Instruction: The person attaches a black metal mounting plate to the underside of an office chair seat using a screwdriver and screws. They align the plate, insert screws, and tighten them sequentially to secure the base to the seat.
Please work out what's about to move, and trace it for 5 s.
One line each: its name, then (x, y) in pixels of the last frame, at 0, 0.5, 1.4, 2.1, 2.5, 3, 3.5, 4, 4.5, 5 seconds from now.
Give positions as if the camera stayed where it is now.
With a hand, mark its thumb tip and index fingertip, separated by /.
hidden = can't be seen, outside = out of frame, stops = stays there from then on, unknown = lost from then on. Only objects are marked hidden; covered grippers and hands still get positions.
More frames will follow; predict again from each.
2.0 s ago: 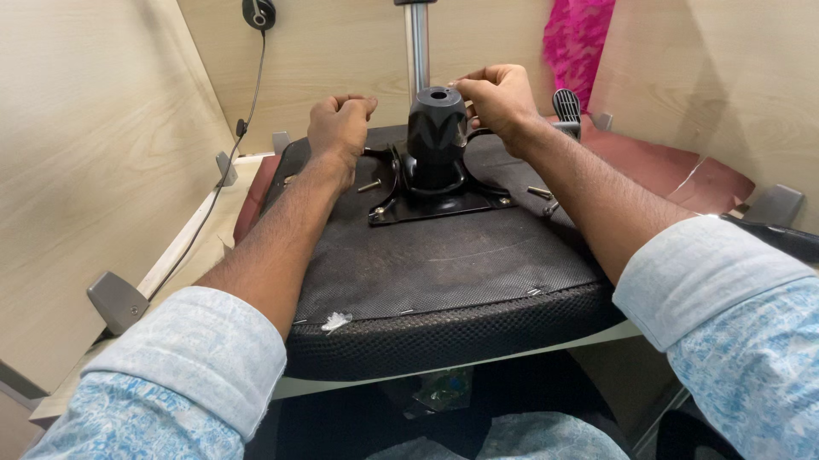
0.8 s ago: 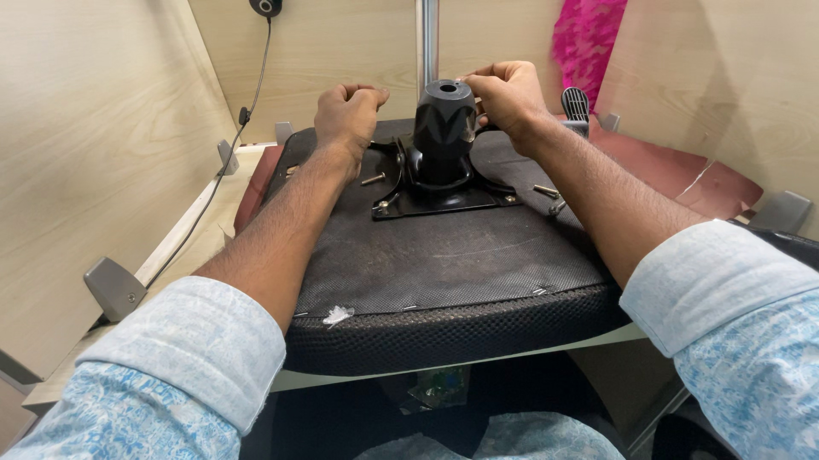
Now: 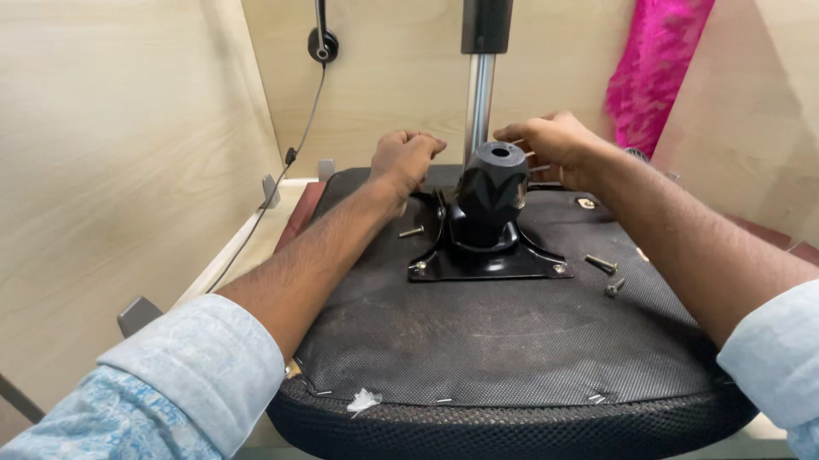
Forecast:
large black-handled screwdriver: (799, 276) (799, 276) (799, 276) (799, 276) (799, 276) (799, 276) (799, 276) (760, 253) (710, 75) (626, 46)
left hand: (440, 141)/(434, 149) (434, 160)/(428, 163) (399, 122)/(386, 121) (405, 105)/(400, 106) (403, 103)/(398, 104) (439, 101)/(439, 127) (467, 156)/(467, 134) (471, 184)/(463, 161) (503, 158)/(480, 107) (515, 106)/(499, 120)
right hand: (502, 133)/(501, 144) (508, 138)/(511, 151) (479, 117)/(483, 123) (480, 100)/(480, 106) (479, 100)/(481, 106) (521, 155)/(520, 138) (689, 170)/(694, 164) (703, 241)/(693, 236) (627, 109)/(622, 102) (559, 110)/(568, 96)

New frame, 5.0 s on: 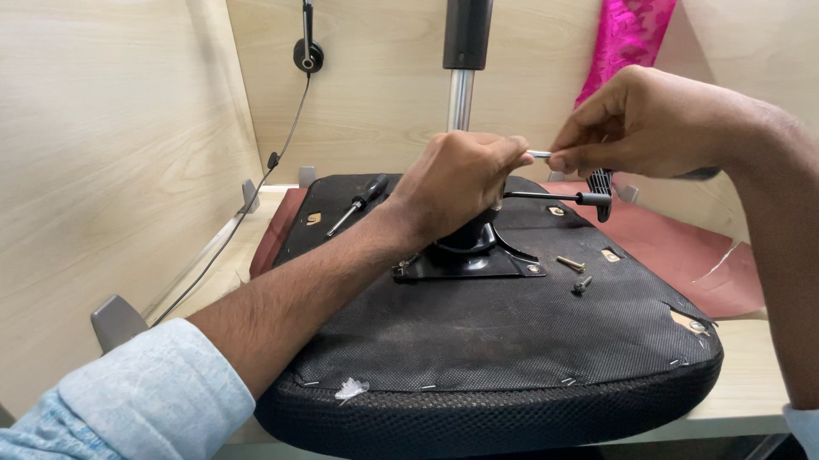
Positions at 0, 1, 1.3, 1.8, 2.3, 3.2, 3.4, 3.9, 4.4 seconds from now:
large black-handled screwdriver: (627, 165) (618, 115) (584, 140) (609, 155) (592, 161) (592, 165) (596, 159) (607, 145) (589, 147)
metal screw: (532, 270) (532, 270) (532, 270) (532, 270) (532, 270) (532, 270) (532, 270) (555, 256) (558, 257)
left hand: (523, 162)/(508, 173) (511, 213)/(479, 139) (507, 212)/(482, 150) (509, 214)/(485, 153) (509, 214)/(485, 154) (536, 171)/(520, 132) (570, 118)/(566, 108) (618, 95)/(608, 93) (583, 74)/(557, 101)
right hand: (565, 167)/(574, 154) (639, 63)/(609, 74) (566, 105)/(558, 95) (590, 113)/(585, 105) (571, 127)/(573, 113) (556, 154)/(562, 138) (563, 148)/(577, 127) (565, 144)/(572, 135) (556, 143)/(544, 143)

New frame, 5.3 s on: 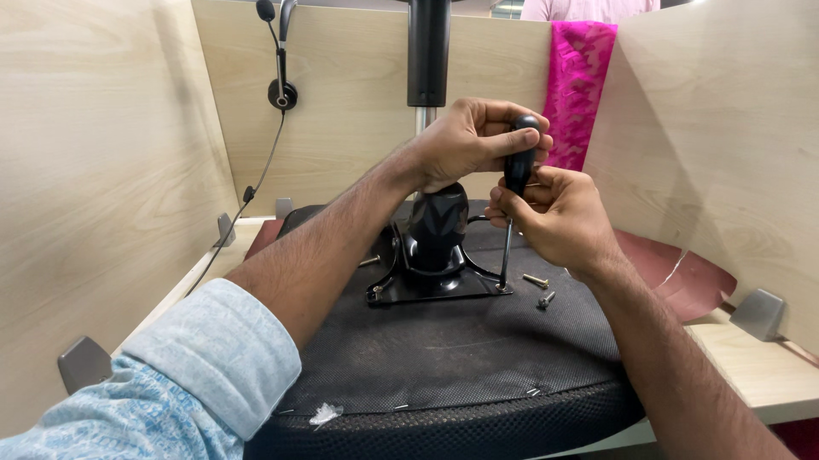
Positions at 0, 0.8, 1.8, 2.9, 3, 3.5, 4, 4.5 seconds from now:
left hand: (531, 136)/(543, 125) (524, 147)/(536, 119) (523, 144)/(540, 113) (540, 155)/(530, 138) (535, 145)/(542, 115) (526, 143)/(538, 109) (520, 139)/(532, 112) (525, 142)/(524, 111)
right hand: (498, 192)/(495, 189) (498, 186)/(508, 189) (499, 183)/(514, 185) (495, 192)/(507, 193) (497, 190)/(502, 191) (500, 186)/(504, 181) (499, 185)/(506, 172) (496, 185)/(512, 179)

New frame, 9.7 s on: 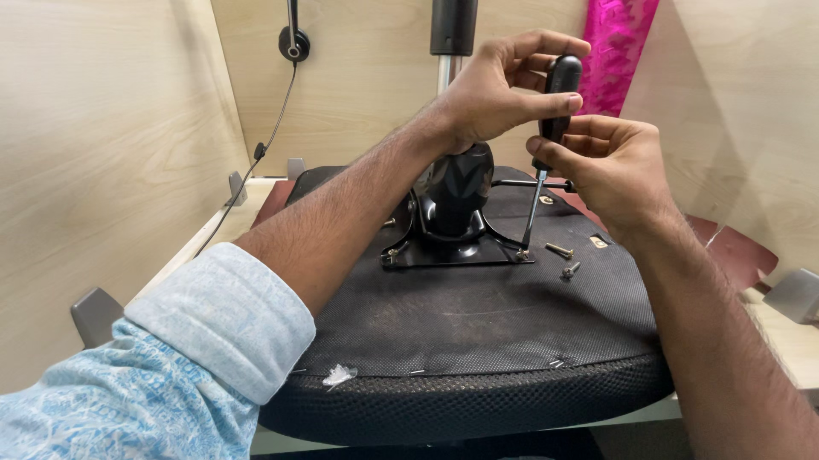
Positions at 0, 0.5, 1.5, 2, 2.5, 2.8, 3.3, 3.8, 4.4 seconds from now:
left hand: (571, 104)/(583, 51) (565, 94)/(589, 42) (570, 95)/(568, 49) (568, 80)/(585, 40) (563, 96)/(567, 49) (567, 91)/(567, 49) (566, 94)/(569, 44) (578, 90)/(563, 53) (562, 97)/(569, 42)
right hand: (539, 147)/(546, 135) (543, 143)/(546, 131) (541, 145)/(546, 133) (545, 141)/(546, 131) (540, 139)/(546, 127) (543, 138)/(541, 127) (540, 136)/(540, 132) (533, 147)/(537, 142) (554, 128)/(537, 125)

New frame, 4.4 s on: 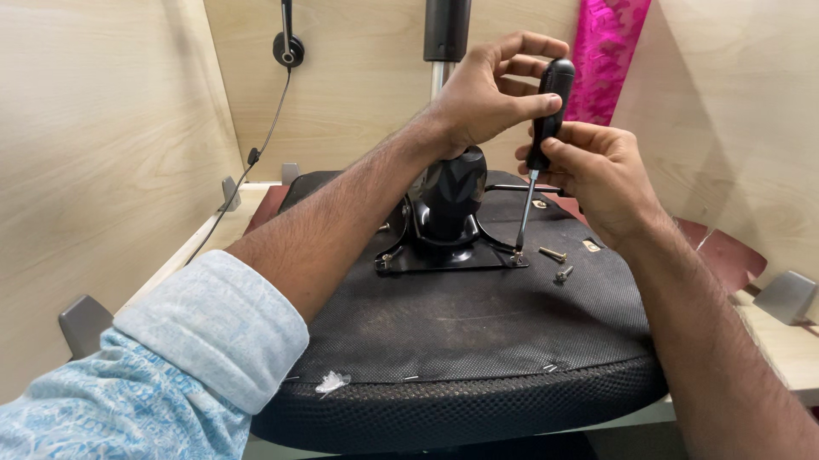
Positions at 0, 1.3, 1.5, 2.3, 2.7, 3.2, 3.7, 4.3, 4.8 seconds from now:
large black-handled screwdriver: (539, 153) (537, 153) (530, 151) (538, 231) (498, 220) stops
left hand: (552, 103)/(559, 50) (566, 110)/(545, 49) (563, 82)/(519, 37) (527, 33)/(519, 47) (536, 38)/(527, 61) (537, 41)/(530, 67) (537, 44)/(538, 72) (456, 122)/(426, 114) (427, 115)/(427, 137)
right hand: (545, 134)/(529, 132) (537, 140)/(525, 140) (534, 144)/(524, 141) (528, 224)/(536, 220) (495, 254)/(501, 248) (499, 256)/(507, 247) (505, 255)/(525, 249) (505, 253)/(522, 249) (507, 261)/(505, 253)

